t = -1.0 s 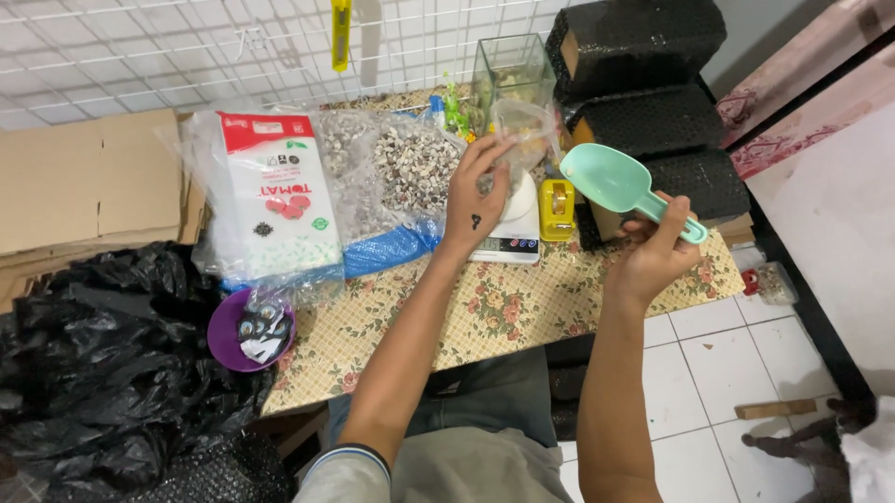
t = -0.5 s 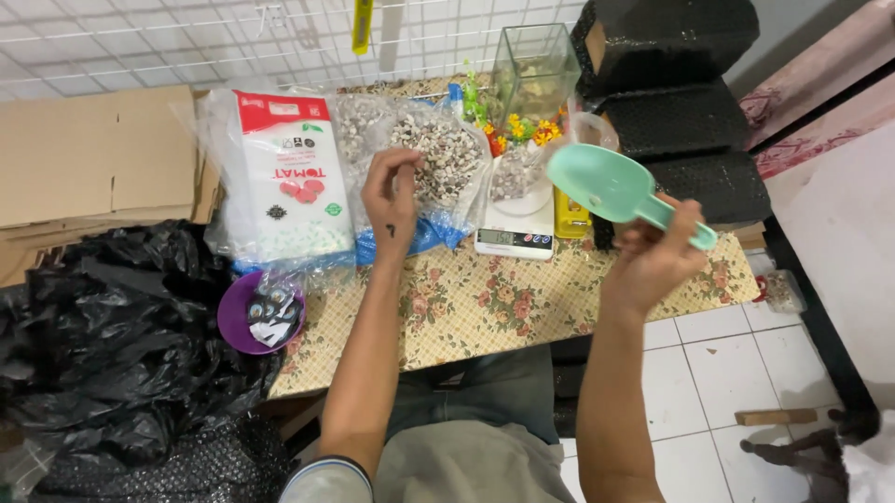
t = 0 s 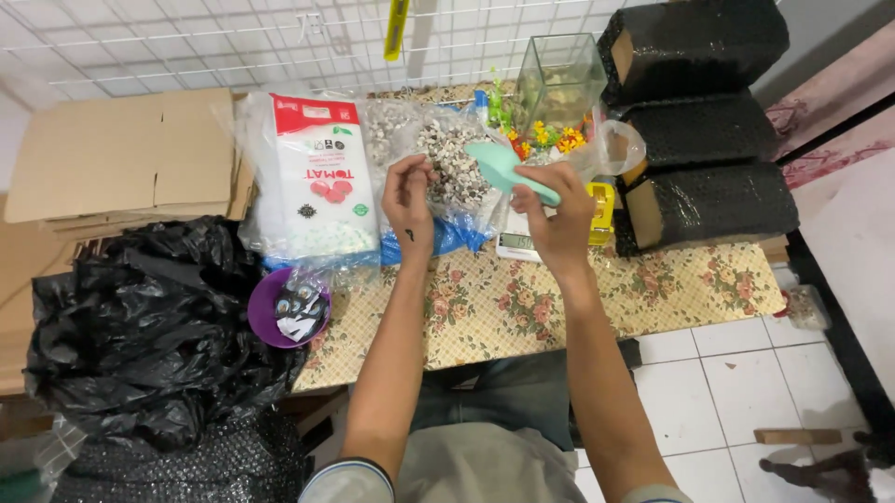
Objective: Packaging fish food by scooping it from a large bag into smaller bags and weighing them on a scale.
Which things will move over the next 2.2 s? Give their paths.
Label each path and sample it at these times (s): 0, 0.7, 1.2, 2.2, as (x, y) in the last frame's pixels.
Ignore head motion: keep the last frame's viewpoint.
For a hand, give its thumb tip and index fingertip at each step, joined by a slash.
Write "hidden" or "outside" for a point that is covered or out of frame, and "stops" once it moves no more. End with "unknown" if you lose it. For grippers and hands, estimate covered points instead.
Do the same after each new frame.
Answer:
mint green plastic scoop: (506, 170) (418, 162) (354, 110) (351, 64)
left hand: (418, 168)/(425, 158) (443, 169)/(418, 149) (360, 164)/(320, 141) (544, 192)/(548, 181)
right hand: (521, 181)/(519, 169) (453, 201)/(437, 154) (363, 155)/(368, 92) (489, 208)/(490, 193)

